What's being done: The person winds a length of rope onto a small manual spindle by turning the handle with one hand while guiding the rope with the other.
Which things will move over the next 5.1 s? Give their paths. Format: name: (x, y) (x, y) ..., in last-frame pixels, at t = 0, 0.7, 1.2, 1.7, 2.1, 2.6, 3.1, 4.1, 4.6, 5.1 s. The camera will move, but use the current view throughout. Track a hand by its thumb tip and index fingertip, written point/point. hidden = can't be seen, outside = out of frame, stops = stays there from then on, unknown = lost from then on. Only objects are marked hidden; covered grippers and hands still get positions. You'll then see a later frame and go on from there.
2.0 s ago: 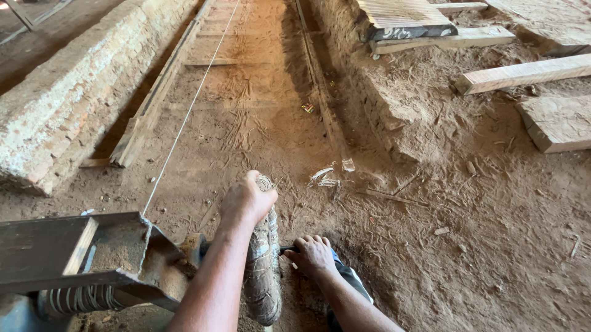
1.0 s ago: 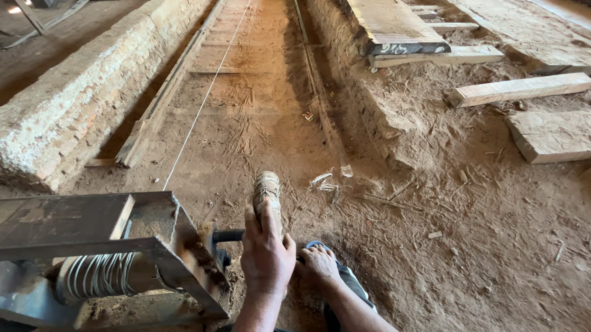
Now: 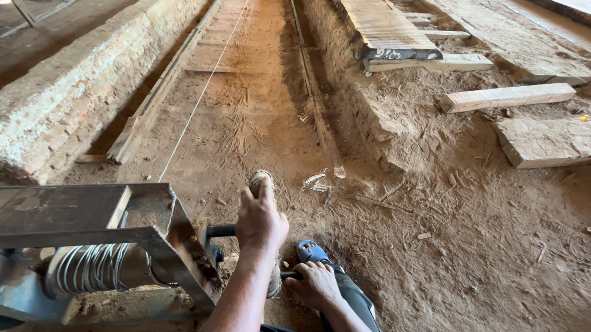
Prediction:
rope-wrapped winch handwheel with crank handle: (265, 235) (271, 233) (275, 228) (275, 228) (276, 223) (273, 222) (272, 219) (267, 227) stops
left hand: (276, 214)/(262, 175) (275, 195)/(264, 163) (278, 178)/(273, 168) (277, 175)/(272, 170) (280, 177)/(276, 175) (283, 175)/(278, 181) (238, 221)/(245, 225) (250, 265)/(256, 265) (264, 265)/(270, 264) (277, 270)/(274, 266)
right hand: (288, 283)/(295, 272) (296, 289)/(302, 275) (301, 289)/(306, 269) (296, 270)/(307, 233) (257, 239)/(289, 190) (255, 218)/(279, 174) (255, 212)/(278, 167) (252, 195)/(274, 159) (250, 185)/(273, 160) (252, 179)/(268, 164)

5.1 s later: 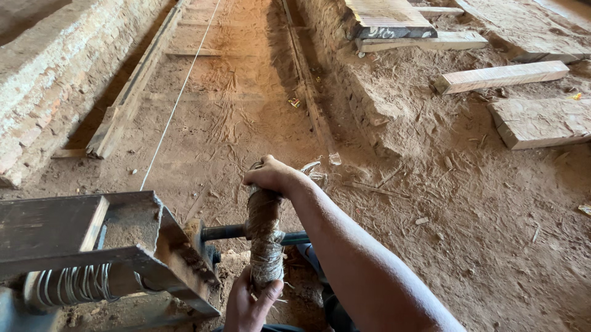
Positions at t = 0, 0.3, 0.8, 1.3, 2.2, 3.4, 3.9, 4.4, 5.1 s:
left hand: (275, 284)/(272, 275) (274, 286)/(263, 262) (275, 278)/(268, 266) (273, 274)/(269, 263) (270, 251)/(257, 242) (278, 244)/(239, 218) (286, 228)/(244, 189) (276, 212)/(240, 174) (270, 188)/(237, 159)
right hand: (245, 183)/(262, 164) (244, 178)/(256, 172) (246, 173)/(256, 180) (257, 155)/(269, 152) (276, 180)/(298, 183) (275, 158)/(292, 160) (274, 155)/(290, 159) (274, 149)/(289, 159) (277, 172)/(289, 175)

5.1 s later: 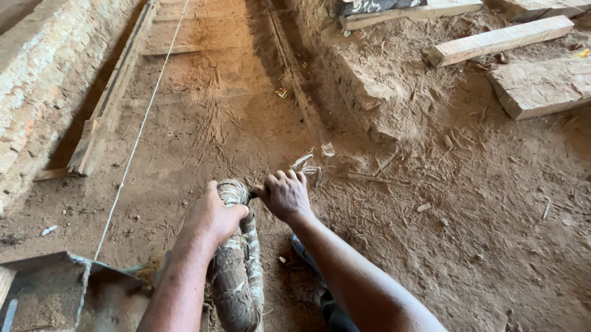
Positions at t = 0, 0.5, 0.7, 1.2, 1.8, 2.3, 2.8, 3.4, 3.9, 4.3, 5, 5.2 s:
rope-wrapped winch handwheel with crank handle: (236, 260) (229, 259) (226, 260) (220, 264) (229, 259) (227, 258) (222, 259) (223, 266) (232, 266) (231, 267) stops
left hand: (244, 211)/(206, 182) (240, 204)/(210, 182) (239, 202)/(213, 188) (236, 201)/(223, 202) (241, 254)/(210, 207) (235, 235)/(208, 187) (220, 227)/(199, 181) (229, 204)/(211, 181) (232, 234)/(204, 192) (234, 247)/(205, 205) (242, 267)/(210, 228) (245, 275)/(215, 240)
right hand: (255, 187)/(270, 188) (254, 207)/(267, 196) (253, 210)/(267, 200) (250, 222)/(265, 212) (258, 220)/(270, 210) (261, 239)/(274, 226) (258, 251)/(272, 241) (262, 273)/(277, 264) (265, 275)/(279, 267) (267, 288)/(278, 276) (272, 310)/(288, 302) (275, 316)/(292, 309)

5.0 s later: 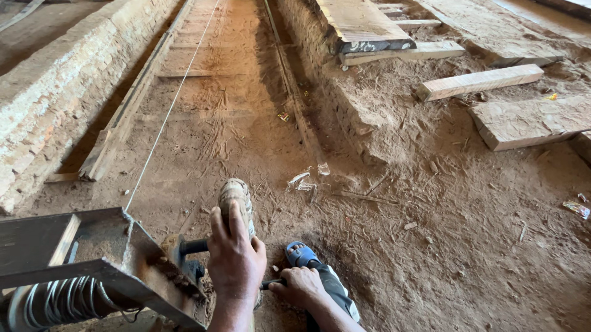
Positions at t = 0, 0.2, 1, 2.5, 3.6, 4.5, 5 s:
rope-wrapped winch handwheel with crank handle: (239, 249) (239, 245) (245, 242) (240, 237) (240, 241) (239, 247) (234, 241)
left hand: (251, 237)/(228, 200) (254, 243)/(233, 207) (244, 210)/(233, 172) (246, 189)/(242, 184) (236, 278)/(240, 268) (241, 278)/(235, 264) (236, 274)/(225, 259)
right hand: (271, 289)/(285, 285) (273, 293)/(288, 290) (279, 302)/(292, 290) (222, 272)/(249, 209) (219, 213)/(253, 171) (217, 184)/(237, 199) (250, 192)/(264, 174)

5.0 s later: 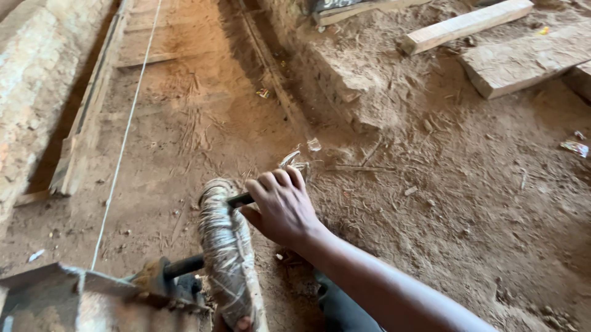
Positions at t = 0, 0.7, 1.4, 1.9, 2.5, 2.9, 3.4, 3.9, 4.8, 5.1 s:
rope-wrapped winch handwheel with crank handle: (231, 258) (231, 256) (236, 251) (240, 244) (244, 250) (246, 249) (241, 251) (233, 251) (225, 258) (232, 257)
left hand: (240, 290)/(226, 273) (235, 282)/(210, 263) (258, 293)/(213, 274) (270, 273)/(210, 246) (256, 231)/(201, 203) (255, 216)/(205, 193) (248, 204)/(206, 184) (240, 195)/(218, 191) (228, 188)/(209, 196) (224, 188)/(214, 200)
right hand: (239, 205)/(252, 181) (243, 194)/(251, 182) (251, 187)/(258, 181) (256, 190)/(261, 183) (263, 203)/(272, 201) (269, 212)/(277, 208) (270, 227)/(279, 223) (270, 238)/(281, 235) (267, 261)/(279, 257) (271, 263)/(281, 260)

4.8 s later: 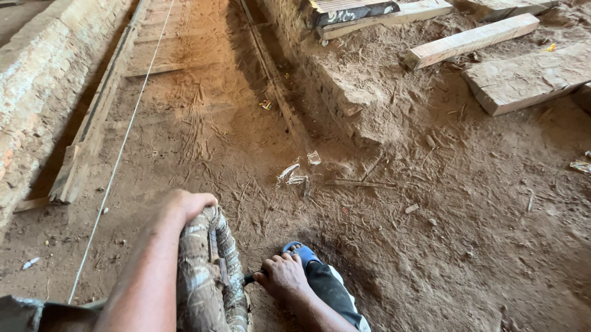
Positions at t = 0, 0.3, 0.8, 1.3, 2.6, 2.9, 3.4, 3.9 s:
rope-wrapped winch handwheel with crank handle: (211, 273) (216, 272) (220, 271) (221, 276) (233, 272) (234, 273) (233, 275) (229, 271)
left hand: (215, 201)/(197, 209) (209, 202)/(199, 214) (224, 252)/(191, 215) (241, 283)/(200, 254) (225, 236)/(202, 193) (226, 228)/(207, 195) (225, 215)/(219, 206) (232, 209)/(226, 204)
right hand: (254, 276)/(267, 271) (258, 278)/(269, 275) (263, 282)/(275, 278) (270, 300)/(279, 288) outside/(286, 310) outside/(285, 310) outside/(284, 316) (218, 331)/(240, 251)

